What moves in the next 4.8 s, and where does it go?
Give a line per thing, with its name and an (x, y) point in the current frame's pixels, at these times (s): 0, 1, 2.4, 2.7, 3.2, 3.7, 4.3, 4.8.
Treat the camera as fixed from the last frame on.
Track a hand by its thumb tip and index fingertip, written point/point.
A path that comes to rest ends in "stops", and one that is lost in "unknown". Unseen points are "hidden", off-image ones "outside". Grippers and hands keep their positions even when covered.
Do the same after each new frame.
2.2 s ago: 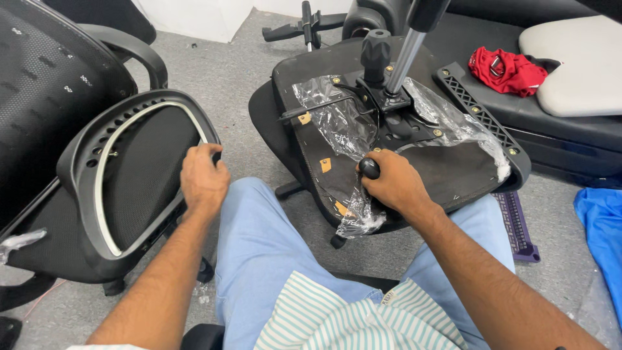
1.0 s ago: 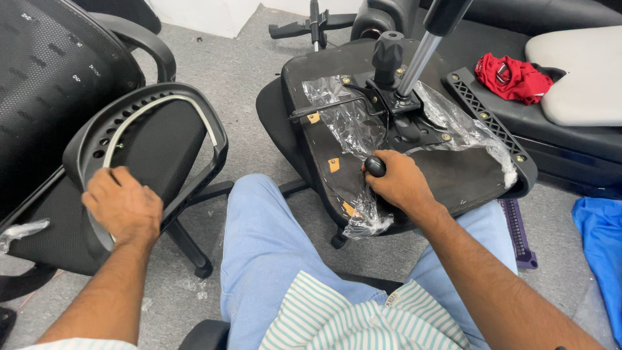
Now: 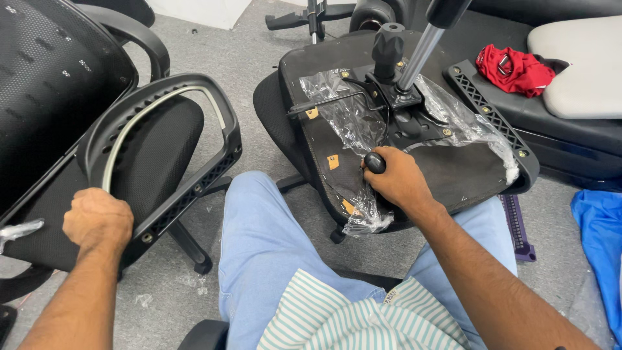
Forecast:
black loop armrest with lattice bracket: (160, 165) (275, 124) (302, 159) (303, 170) (300, 179) (307, 185) (303, 183) (308, 182)
black-handled screwdriver: (375, 164) (389, 164) (382, 198) (384, 201) (377, 201) (376, 202) (406, 180) (431, 116)
left hand: (114, 202)/(87, 208) (273, 180)/(269, 186) (328, 211)/(330, 217) (328, 221)/(332, 227) (329, 225)/(335, 231) (284, 163)/(305, 171) (303, 158)/(304, 165) (308, 156)/(306, 168)
right hand: (367, 173)/(367, 164) (379, 171)/(379, 161) (334, 163)/(337, 171) (332, 178)/(348, 184) (322, 181)/(341, 185) (323, 181)/(344, 185) (362, 145)/(363, 147) (399, 77)/(405, 75)

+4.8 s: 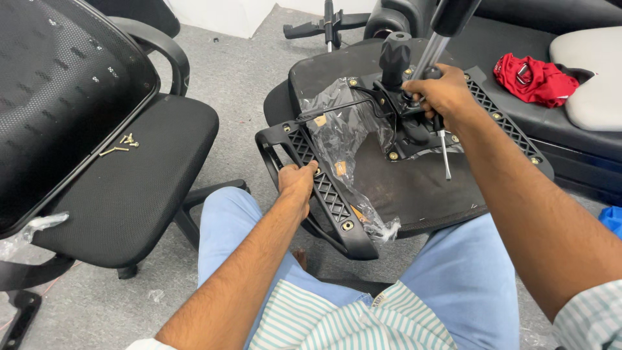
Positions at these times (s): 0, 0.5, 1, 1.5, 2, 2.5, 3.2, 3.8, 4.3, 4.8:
black loop armrest with lattice bracket: (315, 187) (319, 183) (318, 187) (318, 185) (315, 185) (311, 177) (316, 189) (315, 198) (316, 201) (322, 195)
black-handled screwdriver: (438, 123) (439, 122) (437, 119) (433, 116) (435, 115) (429, 111) (436, 112) (441, 115) (442, 120) (440, 122)
office chair seat with gas lift: (410, 132) (409, 132) (405, 132) (401, 130) (397, 131) (395, 125) (400, 130) (398, 137) stops
left hand: (315, 161)/(313, 173) (318, 158)/(314, 160) (324, 162)/(308, 164) (336, 161)/(305, 165) (331, 167)/(300, 161) (331, 161)/(321, 164) (334, 176)/(326, 180) (332, 186)/(327, 190) (333, 193)/(315, 190) (351, 190)/(302, 178)
right hand: (406, 85)/(412, 83) (409, 82)/(413, 86) (406, 79)/(409, 78) (400, 81)/(404, 84) (402, 78)/(401, 69) (397, 63)/(399, 65) (404, 69)/(406, 68) (402, 76)/(404, 73) (404, 83)/(407, 78) (400, 83)/(404, 75)

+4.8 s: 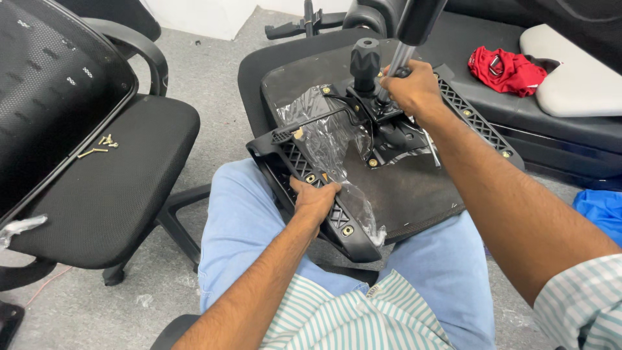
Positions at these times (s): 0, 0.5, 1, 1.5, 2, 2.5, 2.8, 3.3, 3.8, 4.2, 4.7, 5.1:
black-handled screwdriver: (421, 119) (421, 119) (417, 108) (407, 87) (404, 84) (399, 85) (397, 86) (409, 115) stops
left hand: (338, 186)/(291, 177) (333, 173)/(284, 167) (326, 170)/(286, 160) (334, 178)/(290, 169) (332, 178)/(287, 170) (329, 179)/(285, 172) (329, 178)/(284, 170) (333, 171)/(278, 162) (322, 167)/(275, 159) (321, 169)/(276, 161) (313, 164)/(271, 161) (305, 159)/(271, 156)

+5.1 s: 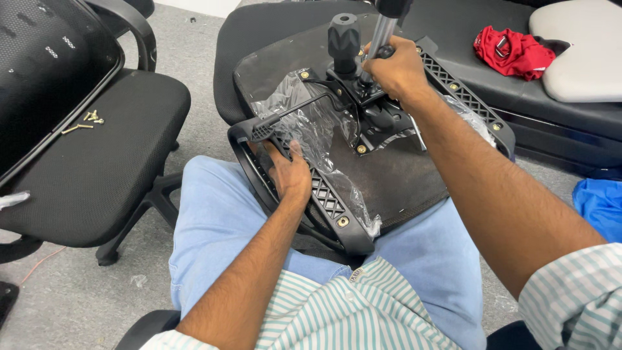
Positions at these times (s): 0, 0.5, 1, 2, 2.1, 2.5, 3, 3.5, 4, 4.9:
black-handled screwdriver: (404, 99) (405, 101) (377, 107) (381, 149) (385, 148) (393, 149) (394, 151) (385, 138) (380, 123) (373, 121)
clear plastic wrap: (316, 137) (316, 137) (316, 137) (344, 154) (347, 153) (351, 158) (350, 161) (350, 155) stops
left hand: (294, 142)/(260, 140) (295, 141)/(272, 149) (282, 137)/(269, 145) (297, 140)/(270, 155) (301, 146)/(263, 146) (332, 143)/(341, 111) (340, 136)/(337, 116) (344, 132)/(337, 116) (346, 138)/(340, 116) (346, 137)/(345, 114)
right hand: (367, 67)/(369, 55) (366, 68)/(368, 56) (354, 97)/(373, 82) (340, 128)/(341, 117) (342, 126)/(343, 117) (349, 125)/(352, 116) (342, 135)/(343, 120) (352, 119)/(360, 113) (356, 121)/(370, 118) (351, 115)/(361, 113)

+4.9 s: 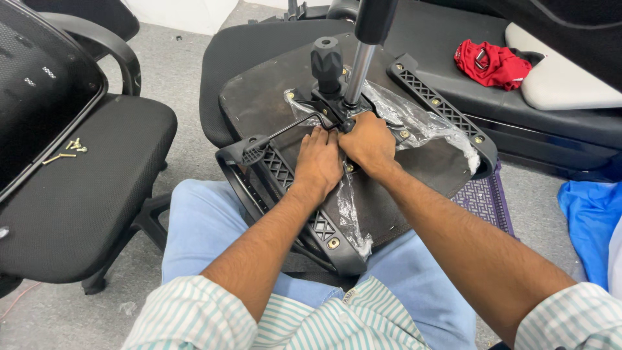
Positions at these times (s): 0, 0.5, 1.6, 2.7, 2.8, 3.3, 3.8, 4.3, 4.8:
clear plastic wrap: (343, 173) (341, 173) (335, 170) (336, 170) (338, 168) (336, 162) (337, 164) stops
left hand: (334, 152)/(333, 130) (323, 148)/(317, 146) (306, 131)/(297, 134) (315, 134)/(311, 136) (315, 131)/(316, 136) (309, 123)/(316, 127) (316, 138)/(299, 135) (328, 130)/(308, 133) (324, 143)/(317, 138)

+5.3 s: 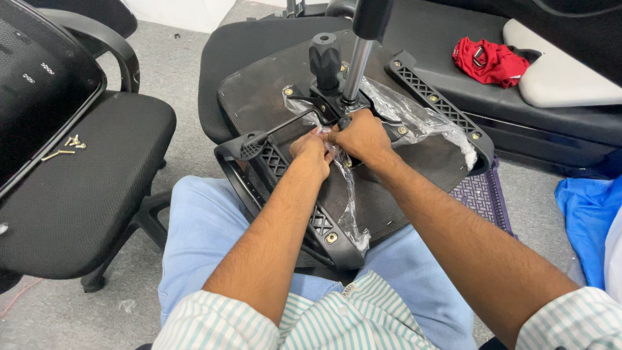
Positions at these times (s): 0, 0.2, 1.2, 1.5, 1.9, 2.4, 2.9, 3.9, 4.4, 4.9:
black-handled screwdriver: (355, 133) (352, 136) (353, 136) (356, 134) (359, 127) (363, 132) (380, 158) (373, 155) (385, 162) (389, 162)
left hand: (320, 136)/(320, 127) (319, 136)/(320, 128) (322, 132)/(330, 133) (326, 137)/(329, 131) (327, 134)/(323, 133) (333, 134)/(338, 131) (330, 133)/(325, 133) (334, 142)/(321, 127) (333, 147)/(332, 142) (348, 144)/(328, 124)
right hand: (329, 134)/(345, 136) (326, 141)/(351, 128) (328, 141)/(335, 134) (330, 138)/(340, 142) (330, 129)/(338, 132) (338, 138)/(351, 133) (335, 133)/(347, 139) (331, 141)/(356, 146) (342, 134)/(355, 141) (349, 131)/(357, 137)

